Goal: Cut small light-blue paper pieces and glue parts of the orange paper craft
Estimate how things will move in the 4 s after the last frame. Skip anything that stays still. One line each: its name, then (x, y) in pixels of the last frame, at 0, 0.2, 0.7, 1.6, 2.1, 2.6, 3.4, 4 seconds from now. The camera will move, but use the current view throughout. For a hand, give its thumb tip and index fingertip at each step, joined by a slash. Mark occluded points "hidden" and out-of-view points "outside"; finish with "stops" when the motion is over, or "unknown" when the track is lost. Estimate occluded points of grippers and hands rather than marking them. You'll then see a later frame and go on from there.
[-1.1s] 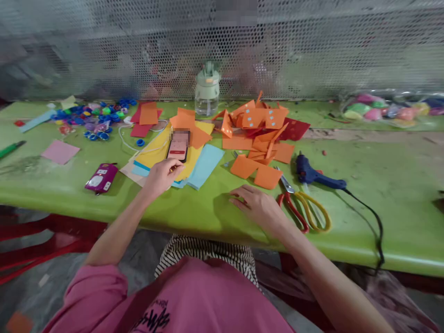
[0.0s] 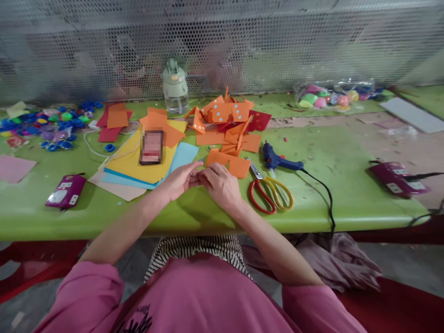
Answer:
blue hot glue gun: (276, 160) (276, 160) (274, 160) (253, 168) (238, 174) (235, 172) (234, 171) (263, 163)
left hand: (197, 161)/(206, 164) (201, 168)/(204, 164) (200, 157)/(202, 152) (209, 162)/(211, 154) (211, 163)/(209, 160) (213, 162)/(210, 161) (214, 163)/(211, 162) (213, 163)/(213, 157)
right hand: (203, 174)/(200, 176) (209, 177)/(207, 177) (282, 163)/(280, 156) unknown

